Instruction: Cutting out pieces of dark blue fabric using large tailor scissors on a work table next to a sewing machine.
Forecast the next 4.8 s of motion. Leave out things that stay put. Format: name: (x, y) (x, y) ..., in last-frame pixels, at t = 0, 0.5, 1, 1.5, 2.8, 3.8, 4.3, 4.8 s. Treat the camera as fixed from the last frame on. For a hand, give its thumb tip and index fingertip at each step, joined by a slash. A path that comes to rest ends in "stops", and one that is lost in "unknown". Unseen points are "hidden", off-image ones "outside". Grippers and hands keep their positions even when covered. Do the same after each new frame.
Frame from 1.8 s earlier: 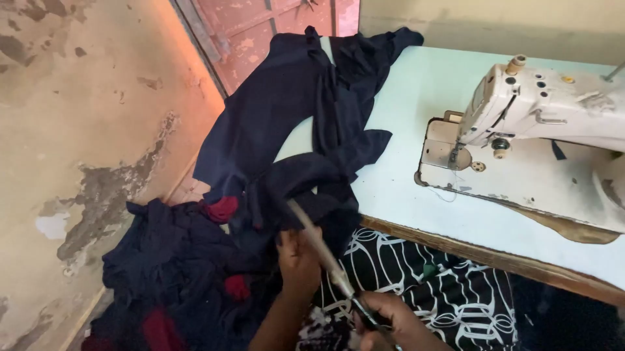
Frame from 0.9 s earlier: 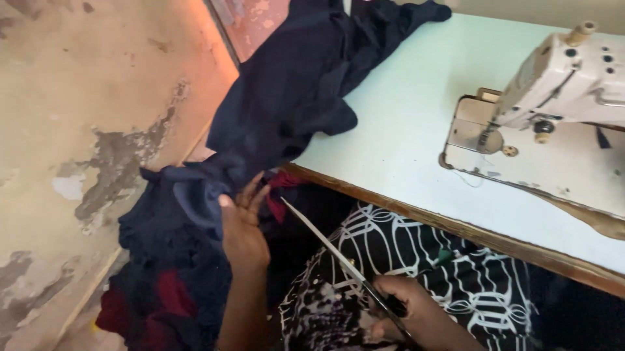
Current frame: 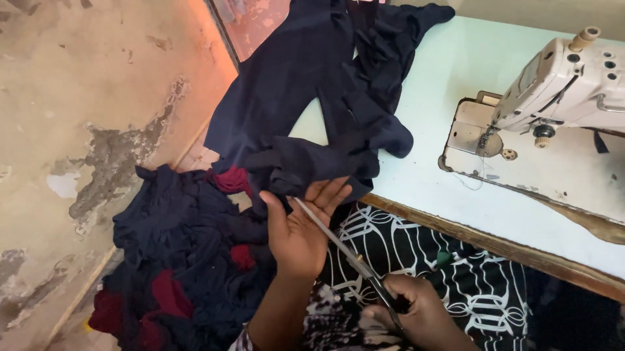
large tailor scissors: (358, 265) (367, 255) (363, 256) (352, 260) (360, 268) (367, 264) (371, 259) (331, 265)
long ragged dark blue fabric: (356, 127) (357, 125) (357, 124) (342, 120) (386, 131) (390, 125) (396, 126) (385, 143)
left hand: (263, 199)/(328, 183) (275, 201)/(322, 166) (332, 208)/(316, 180) (318, 96)/(327, 106) (258, 196)/(336, 204) (270, 201)/(320, 150) (290, 208)/(328, 163) (314, 214)/(302, 209)
right hand: (362, 306)/(398, 308) (366, 302)/(392, 308) (372, 306)/(375, 310) (369, 309)/(402, 304) (369, 315)/(381, 312) (374, 315)/(382, 316) (372, 307)/(395, 315) (348, 317)/(370, 309)

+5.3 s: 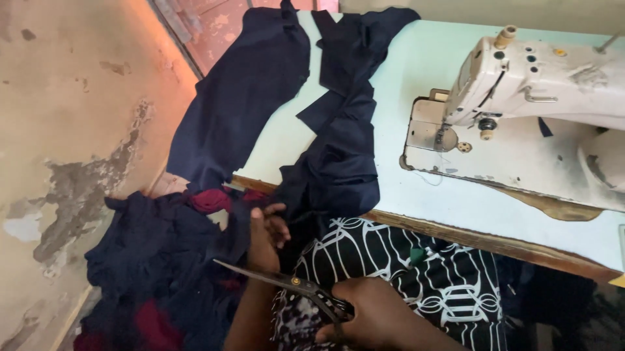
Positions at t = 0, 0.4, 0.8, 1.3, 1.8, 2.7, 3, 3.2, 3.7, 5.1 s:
large tailor scissors: (296, 285) (304, 290) (309, 279) (320, 272) (325, 269) (332, 267) (312, 276) (313, 272) (315, 278) (332, 272)
long ragged dark blue fabric: (342, 141) (282, 136) (278, 137) (297, 139) (302, 139) (308, 138) (314, 140) (315, 140) (240, 142) (310, 135)
left hand: (254, 211)/(282, 207) (170, 212)/(202, 193) (184, 214)/(220, 198) (212, 230)/(257, 187) (220, 227)/(274, 191) (249, 232)/(273, 199) (297, 191)/(312, 196) (263, 183)/(297, 186) (125, 240)/(155, 200) (223, 223)/(293, 194)
right hand: (318, 337)/(346, 315) (326, 337)/(339, 312) (323, 324)/(340, 317) (327, 326)/(348, 311) (332, 312)/(361, 312) (351, 316)/(347, 319) (325, 329)/(355, 315) (325, 328)/(361, 313) (325, 327)/(340, 315) (340, 320)/(351, 317)

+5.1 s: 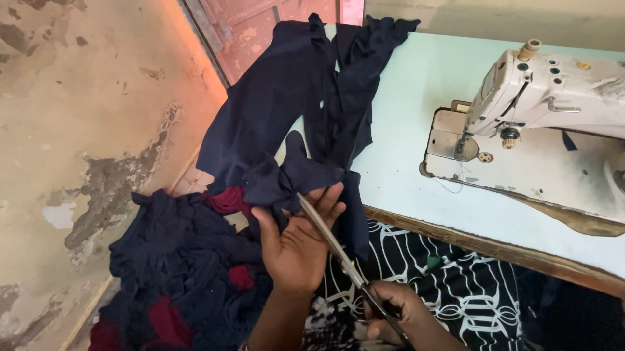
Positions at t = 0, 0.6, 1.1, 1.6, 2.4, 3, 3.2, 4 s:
large tailor scissors: (352, 271) (353, 270) (337, 276) (328, 283) (347, 273) (351, 275) (351, 268) (332, 284)
long ragged dark blue fabric: (340, 137) (336, 136) (336, 139) (314, 119) (336, 144) (335, 143) (334, 143) (331, 156)
left hand: (254, 215)/(320, 191) (255, 222)/(306, 183) (326, 213)/(321, 198) (216, 194)/(249, 181) (250, 217)/(296, 174) (247, 219)/(293, 200) (256, 220)/(304, 196) (313, 227)/(313, 237)
right hand: (359, 318)/(369, 317) (369, 312)/(363, 318) (344, 324)/(362, 319) (348, 335)/(374, 313) (352, 326)/(369, 318) (355, 322)/(363, 317) (357, 316)/(367, 314) (341, 332)/(358, 319)

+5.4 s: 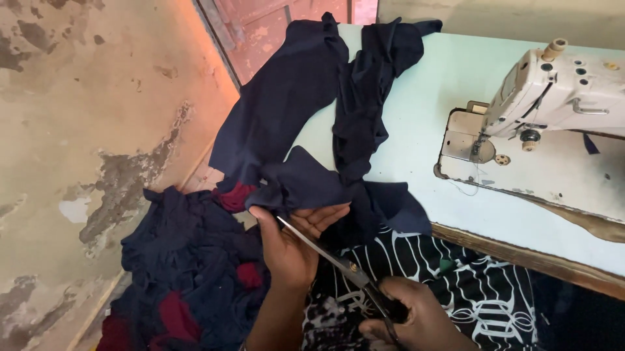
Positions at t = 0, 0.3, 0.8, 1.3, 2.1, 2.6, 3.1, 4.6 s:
large tailor scissors: (353, 274) (356, 267) (363, 268) (365, 273) (345, 280) (359, 283) (357, 274) (326, 287)
long ragged dark blue fabric: (356, 141) (356, 143) (362, 143) (360, 141) (317, 117) (351, 139) (357, 140) (353, 150)
left hand: (255, 216)/(317, 183) (251, 215)/(318, 225) (270, 215)/(329, 198) (265, 222)/(303, 183) (239, 166)/(260, 151) (241, 193)/(256, 198) (268, 205)/(321, 206) (314, 235)/(310, 222)
right hand: (359, 321)/(385, 316) (366, 300)/(390, 309) (366, 318)/(384, 314) (387, 315)/(361, 302) (361, 332)/(388, 324) (374, 331)/(379, 325) (361, 324)/(381, 321) (349, 332)/(345, 313)

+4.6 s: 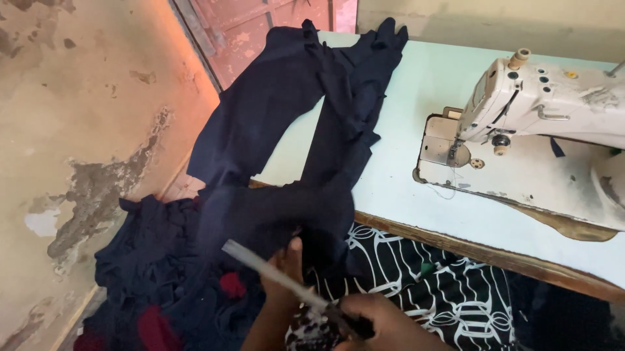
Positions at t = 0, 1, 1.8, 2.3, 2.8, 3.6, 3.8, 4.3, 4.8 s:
large tailor scissors: (309, 296) (316, 299) (339, 278) (347, 267) (347, 276) (327, 290) (335, 290) (337, 292) (337, 285)
long ragged dark blue fabric: (334, 156) (273, 135) (337, 140) (340, 141) (339, 142) (295, 134) (270, 136) (327, 150) (330, 149)
left hand: (296, 243)/(292, 230) (182, 230)/(203, 204) (257, 217)/(310, 212) (264, 223)/(310, 186) (254, 231)/(299, 195) (232, 191)/(259, 178) (185, 230)/(227, 205) (239, 230)/(294, 198) (240, 225)/(295, 210)
right hand: (332, 343)/(328, 322) (337, 338)/(349, 332) (343, 325)/(376, 323) (351, 321)/(363, 319) (361, 331)/(353, 315) (345, 348)/(365, 320) (350, 343)/(366, 322) (345, 339)/(356, 333) (344, 328)/(377, 326)

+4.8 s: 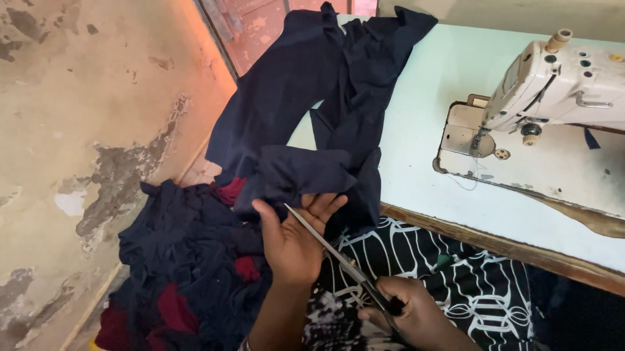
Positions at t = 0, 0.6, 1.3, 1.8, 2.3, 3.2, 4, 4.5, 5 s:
large tailor scissors: (352, 270) (358, 263) (358, 265) (331, 277) (349, 273) (349, 270) (355, 268) (340, 270) (339, 277)
long ragged dark blue fabric: (350, 132) (349, 130) (352, 132) (346, 137) (305, 113) (350, 127) (348, 126) (344, 131) (312, 108)
left hand: (258, 207)/(313, 194) (285, 211)/(332, 219) (272, 223)/(302, 200) (288, 200)/(320, 211) (223, 204)/(248, 179) (258, 212)/(318, 192) (256, 217)/(300, 190) (328, 207)/(342, 198) (238, 192)/(269, 171)
right hand: (358, 311)/(391, 312) (363, 315)/(383, 311) (373, 318)/(362, 306) (348, 330)/(379, 315) (363, 324)/(364, 306) (357, 308)/(380, 315) (370, 311)/(368, 307) (349, 328)/(382, 311) (359, 330)/(375, 303)

